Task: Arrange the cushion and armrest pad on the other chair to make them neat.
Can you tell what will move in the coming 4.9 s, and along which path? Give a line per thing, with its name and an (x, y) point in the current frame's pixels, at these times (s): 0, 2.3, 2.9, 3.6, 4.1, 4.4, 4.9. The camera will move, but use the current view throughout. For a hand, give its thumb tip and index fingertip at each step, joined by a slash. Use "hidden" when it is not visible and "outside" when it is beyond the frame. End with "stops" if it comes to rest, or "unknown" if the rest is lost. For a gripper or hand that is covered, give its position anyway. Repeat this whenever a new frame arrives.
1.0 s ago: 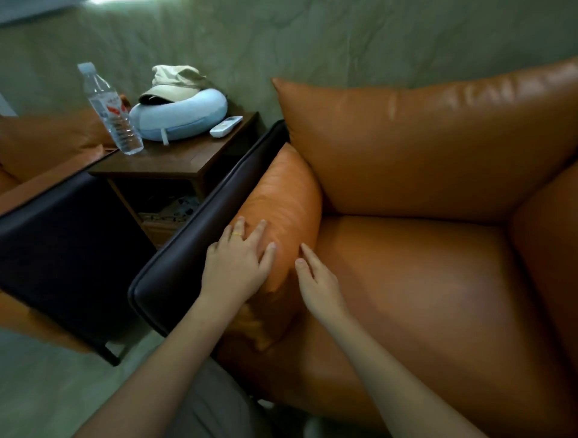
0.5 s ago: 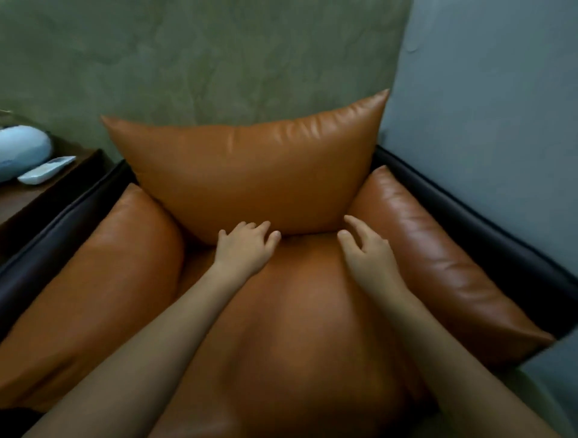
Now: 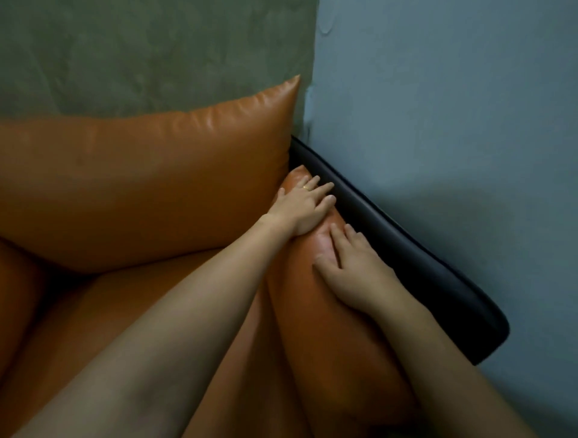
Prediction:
orange leather armrest pad: (330, 303) (316, 269) (309, 273) (310, 298) (305, 294) (309, 293) (308, 299)
left hand: (332, 196)/(331, 182) (304, 332)/(292, 300) (307, 330)/(294, 294) (212, 393)/(207, 355) (304, 300)/(273, 278) (334, 298)/(293, 265) (324, 307)/(290, 273)
right hand: (316, 251)/(332, 218) (363, 300)/(359, 276) (361, 310)/(359, 286) (353, 303)/(360, 282) (332, 346)/(334, 281) (352, 329)/(357, 272) (351, 345)/(352, 283)

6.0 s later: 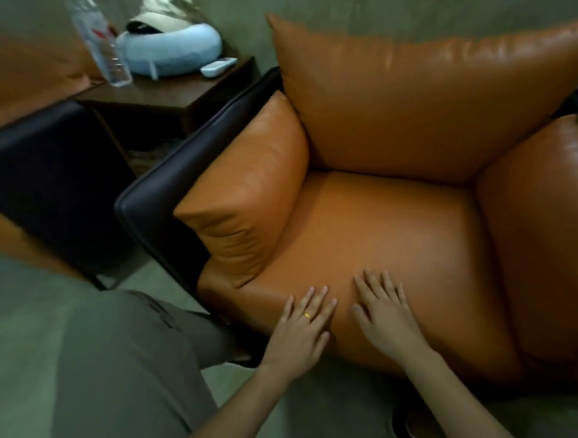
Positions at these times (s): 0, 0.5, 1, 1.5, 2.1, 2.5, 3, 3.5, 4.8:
orange leather seat cushion: (384, 262) (384, 262) (364, 255) (360, 248) (359, 256) (372, 264) (372, 264) (372, 264) (386, 280)
left hand: (327, 331)/(334, 296) (245, 302)/(207, 276) (242, 275)/(214, 257) (243, 274)/(216, 257) (240, 273)/(219, 258) (263, 309)/(251, 289) (310, 283)/(306, 259) (313, 282)/(309, 259) (389, 312)/(378, 278)
right hand: (353, 299)/(357, 270) (277, 310)/(277, 273) (274, 307)/(276, 276) (270, 312)/(276, 273) (268, 307)/(270, 270) (311, 306)/(320, 273) (346, 299)/(360, 274) (369, 302)/(389, 281) (498, 355)/(547, 365)

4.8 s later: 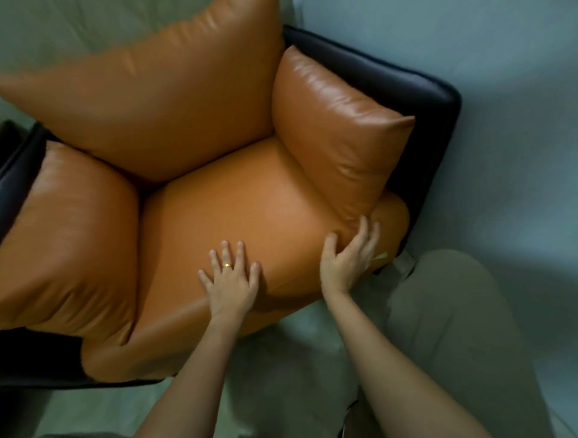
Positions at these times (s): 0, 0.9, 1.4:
left hand: (257, 261)/(239, 242) (290, 234)/(277, 215) (224, 290)/(214, 267)
right hand: (332, 235)/(360, 219) (359, 207)/(374, 205) (294, 251)/(320, 237)

